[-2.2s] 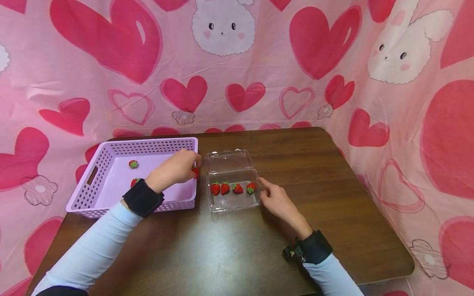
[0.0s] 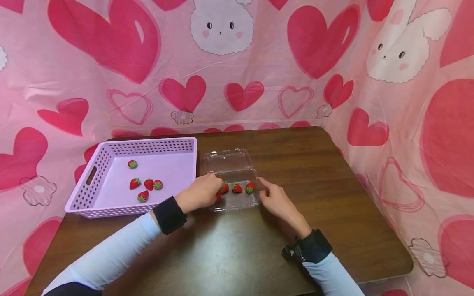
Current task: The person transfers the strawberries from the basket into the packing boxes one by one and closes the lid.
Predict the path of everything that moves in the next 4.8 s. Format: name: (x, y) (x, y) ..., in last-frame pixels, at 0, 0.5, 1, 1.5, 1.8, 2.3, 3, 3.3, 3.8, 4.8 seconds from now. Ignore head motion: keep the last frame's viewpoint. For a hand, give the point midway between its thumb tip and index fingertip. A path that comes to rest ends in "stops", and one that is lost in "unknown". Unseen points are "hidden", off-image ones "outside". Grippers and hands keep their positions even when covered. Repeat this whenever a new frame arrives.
left hand: (217, 197) (216, 198) (216, 198) (217, 197) (223, 195) (222, 185) (210, 169) (201, 163) (188, 157) (166, 152)

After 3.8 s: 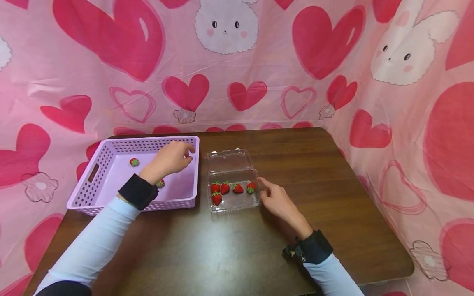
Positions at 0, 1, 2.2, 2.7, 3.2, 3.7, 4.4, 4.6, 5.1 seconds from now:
red strawberry: (134, 162) hidden hidden hidden hidden hidden hidden hidden (154, 157)
left hand: (191, 156) (169, 151) (137, 156) (135, 160) (134, 162) (136, 165) (140, 169) (141, 167) (152, 161)

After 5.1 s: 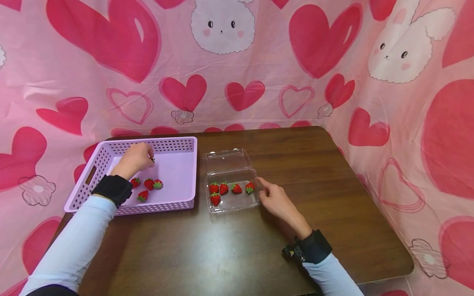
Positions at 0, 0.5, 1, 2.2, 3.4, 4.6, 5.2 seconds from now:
red strawberry: (151, 158) (158, 157) (164, 157) (180, 160) (202, 170) (221, 188) (224, 195)
left hand: (150, 162) (159, 161) (165, 161) (182, 163) (207, 174) (223, 194) (226, 198)

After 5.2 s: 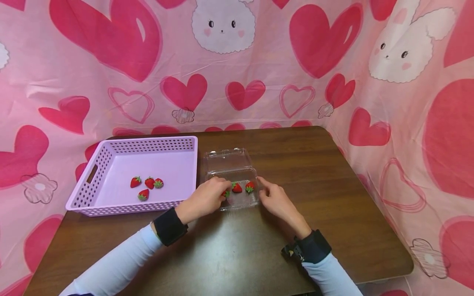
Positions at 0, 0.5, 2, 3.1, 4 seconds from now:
left hand: (226, 197) (226, 197) (230, 194) (202, 178) (179, 174)

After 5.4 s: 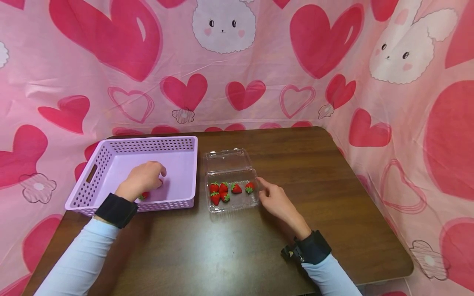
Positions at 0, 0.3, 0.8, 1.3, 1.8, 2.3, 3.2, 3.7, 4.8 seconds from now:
red strawberry: (159, 183) (159, 183) (159, 183) (159, 183) (161, 183) (161, 182) (165, 178) (167, 177) (178, 171)
left hand: (161, 180) (160, 182) (159, 183) (158, 185) (157, 185) (158, 184) (162, 180) (165, 177) (177, 173)

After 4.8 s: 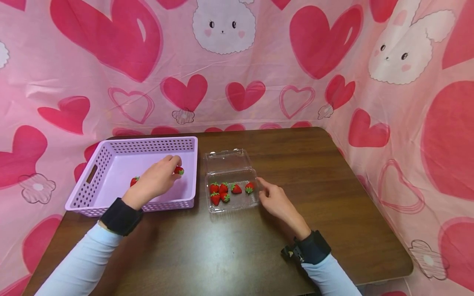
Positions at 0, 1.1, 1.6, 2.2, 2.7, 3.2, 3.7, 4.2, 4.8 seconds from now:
red strawberry: (179, 171) (195, 172) (202, 175) (216, 182) (224, 187) (230, 191) (233, 193) stops
left hand: (177, 173) (196, 175) (205, 177) (218, 184) (228, 189) (233, 194) (235, 196) stops

